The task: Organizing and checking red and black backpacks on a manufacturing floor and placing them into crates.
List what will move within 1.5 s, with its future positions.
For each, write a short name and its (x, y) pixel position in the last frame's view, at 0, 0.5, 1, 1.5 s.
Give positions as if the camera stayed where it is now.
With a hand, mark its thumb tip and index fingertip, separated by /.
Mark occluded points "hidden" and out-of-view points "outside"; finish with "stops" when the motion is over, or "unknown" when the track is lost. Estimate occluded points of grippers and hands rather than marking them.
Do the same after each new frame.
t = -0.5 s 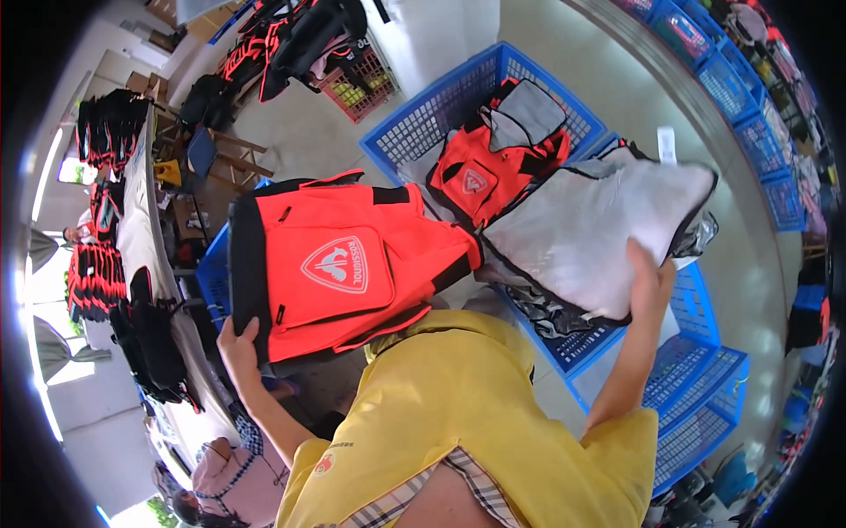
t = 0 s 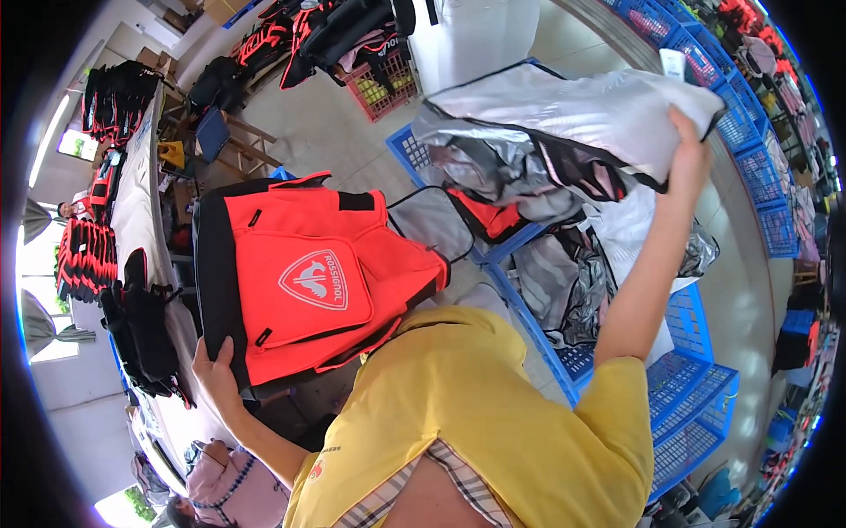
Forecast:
red and black Rossignol backpack: (317, 281) (294, 276) (357, 170) (514, 96)
inside-out grey backpack: (568, 132) (481, 175) (481, 175) hidden
left hand: (227, 338)/(222, 330) (214, 327)/(207, 312) (157, 164)/(145, 135) (397, 15)/outside
right hand: (674, 107)/(670, 105) (480, 280)/(478, 283) (540, 295)/(535, 296) (533, 350)/(529, 350)

